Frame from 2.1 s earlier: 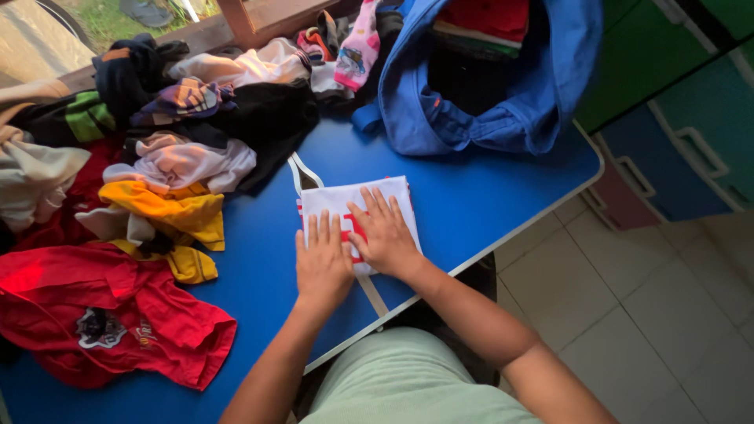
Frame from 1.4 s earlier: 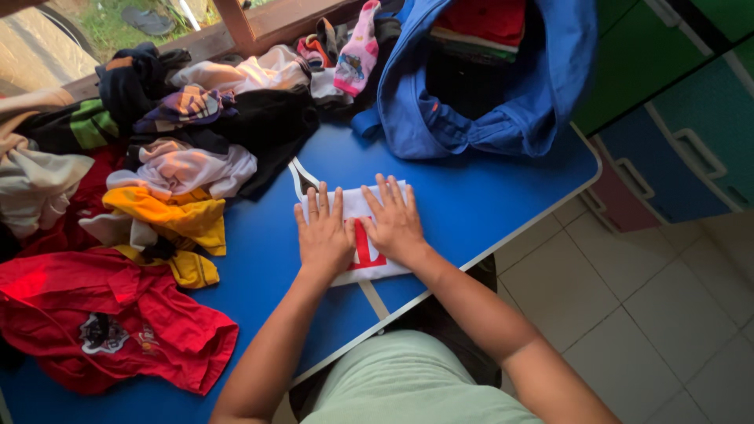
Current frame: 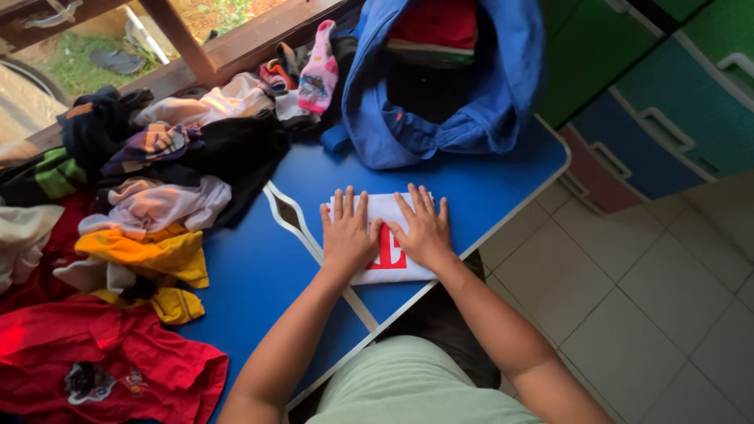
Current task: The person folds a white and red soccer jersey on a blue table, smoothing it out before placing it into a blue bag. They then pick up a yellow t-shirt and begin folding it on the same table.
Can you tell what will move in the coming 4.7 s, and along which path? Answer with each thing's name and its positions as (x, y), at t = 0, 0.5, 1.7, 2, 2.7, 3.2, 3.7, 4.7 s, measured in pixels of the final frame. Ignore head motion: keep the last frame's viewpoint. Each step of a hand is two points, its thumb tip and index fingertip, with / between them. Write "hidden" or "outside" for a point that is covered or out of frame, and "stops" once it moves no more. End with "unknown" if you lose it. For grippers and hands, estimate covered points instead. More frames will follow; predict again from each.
white and red soccer jersey: (384, 238) (389, 238) (379, 251) (394, 253) (395, 236) (397, 242) (400, 239) (441, 171)
left hand: (378, 221)/(362, 193) (359, 210)/(348, 193) (340, 253)/(348, 215) (357, 257)/(361, 244) (352, 215)/(339, 203) (359, 216)/(358, 208) (365, 214)/(348, 197) (399, 165)/(400, 134)
right hand: (389, 224)/(397, 193) (393, 222)/(402, 190) (385, 276)/(369, 262) (411, 264)/(406, 244) (436, 217)/(448, 191) (433, 215)/(440, 205) (435, 229)/(456, 212) (479, 191)/(500, 165)

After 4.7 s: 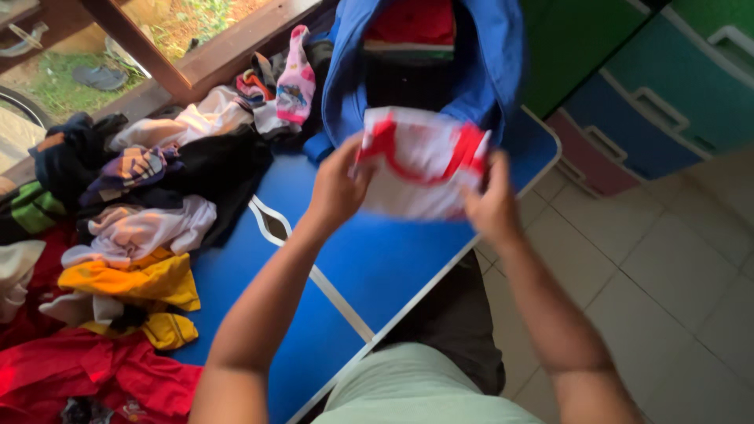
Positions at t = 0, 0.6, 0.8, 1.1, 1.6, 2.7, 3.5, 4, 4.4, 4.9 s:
white and red soccer jersey: (418, 165) (418, 70) (412, 72) (408, 86) (409, 91) (405, 86) (414, 88) (404, 102) stops
left hand: (374, 163)/(370, 131) (381, 71)/(372, 45) (386, 95)/(371, 56) (372, 107)/(383, 69) (373, 78)/(365, 60) (440, 122)/(450, 117) (407, 121)/(405, 76) (377, 120)/(391, 98) (386, 127)/(396, 90) (373, 160)/(369, 148)
right hand: (459, 180)/(478, 152) (440, 80)/(465, 36) (439, 88)/(452, 47) (436, 104)/(436, 70) (449, 91)/(459, 65) (470, 139)/(462, 127) (430, 117)/(424, 112) (427, 140)/(408, 94) (423, 141)/(412, 91) (386, 137)/(379, 109)

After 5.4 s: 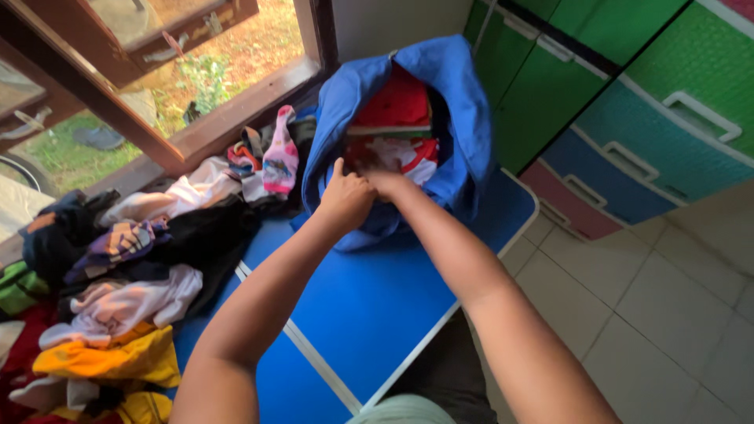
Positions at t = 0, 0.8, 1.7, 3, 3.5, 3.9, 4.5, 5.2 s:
white and red soccer jersey: (397, 157) (381, 159) stops
yellow t-shirt: (118, 363) (118, 363) (118, 363) (118, 363) (112, 399) (298, 330) (342, 298) (345, 300)
blue bag: (397, 141) (396, 156) (361, 214) stops
left hand: (363, 197)/(366, 200) (373, 213)/(371, 189) (322, 313)/(304, 285) (191, 413)/(153, 416) (196, 370)/(188, 372) (354, 389)/(339, 367) (285, 327)/(262, 303) (308, 312)/(296, 293)
right hand: (362, 190)/(347, 155) (417, 220)/(410, 189) (361, 256)/(374, 219) (300, 361)/(288, 324) (283, 383)/(267, 346) (382, 288)/(365, 275) (417, 273)/(403, 259) (398, 297)/(394, 259)

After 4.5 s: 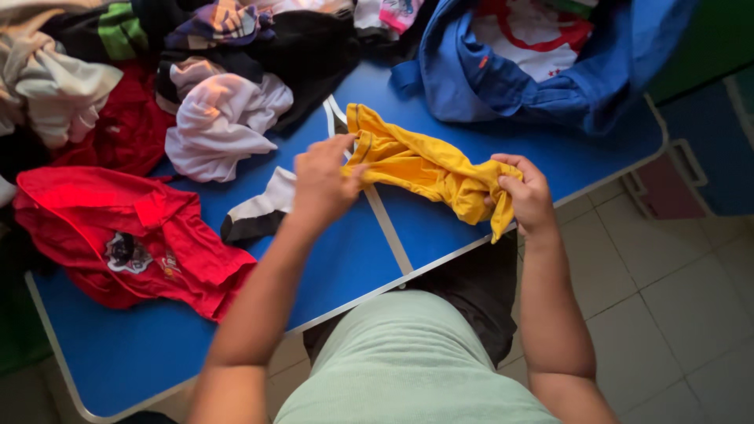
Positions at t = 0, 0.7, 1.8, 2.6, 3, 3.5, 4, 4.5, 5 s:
yellow t-shirt: (426, 165) (428, 169) (416, 207) (412, 149) (402, 159) (403, 166) (392, 200) (402, 220) (401, 217)
left hand: (360, 169)/(349, 136) (386, 165)/(382, 142) (335, 185)/(328, 183) (388, 193)/(381, 147) (364, 249)/(361, 182) (400, 240)/(415, 201) (387, 215)/(385, 173) (384, 233)/(355, 181) (394, 180)/(386, 144)
right hand: (503, 176)/(493, 158) (473, 190)/(488, 152) (480, 163)/(493, 139) (490, 148)/(502, 116) (440, 225)/(447, 190) (449, 226)/(439, 211) (461, 204)/(465, 186) (459, 196)/(467, 163) (395, 175)/(400, 143)

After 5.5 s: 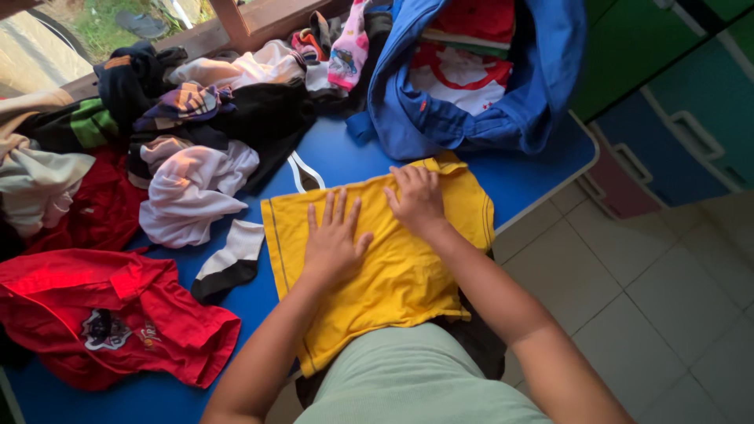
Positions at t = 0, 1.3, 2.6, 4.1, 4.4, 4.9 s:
left hand: (371, 235)/(356, 197) (368, 233)/(348, 196) (353, 218)/(339, 184) (337, 215)/(317, 182) (331, 211)/(311, 179) (329, 219)/(299, 188)
right hand: (383, 194)/(390, 172) (392, 208)/(397, 178) (398, 208)/(402, 177) stops

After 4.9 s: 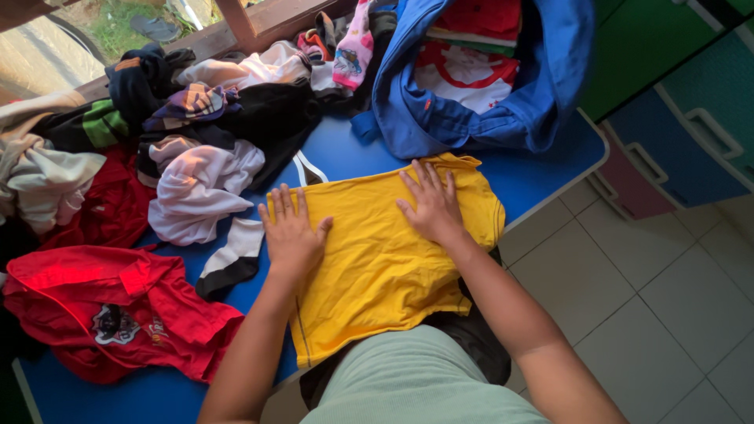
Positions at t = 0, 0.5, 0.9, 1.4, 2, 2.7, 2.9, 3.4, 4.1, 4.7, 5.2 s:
yellow t-shirt: (379, 251) (374, 251) (374, 256) (366, 268) (363, 273) (370, 264) stops
blue bag: (481, 71) (481, 71) (481, 71) (481, 71) (481, 71) (481, 71) (478, 60) (477, 54) (469, 107) stops
left hand: (330, 219)/(300, 188) (325, 216)/(299, 184) (334, 221)/(305, 191) (356, 244)/(341, 211) (389, 210)/(385, 178) (389, 214)/(377, 193) (390, 221)/(377, 194) (390, 220)/(379, 190) (342, 230)/(329, 198) (325, 235)/(303, 202) (308, 230)/(299, 203)
right hand: (398, 202)/(403, 170) (397, 203)/(401, 172) (393, 210)/(398, 179) (411, 199)/(413, 191) (397, 226)/(389, 204) (428, 169)/(437, 133) (426, 154)/(432, 117) (415, 142)/(424, 105) (432, 208)/(432, 183) (431, 195)/(444, 165) (409, 191)/(408, 182)

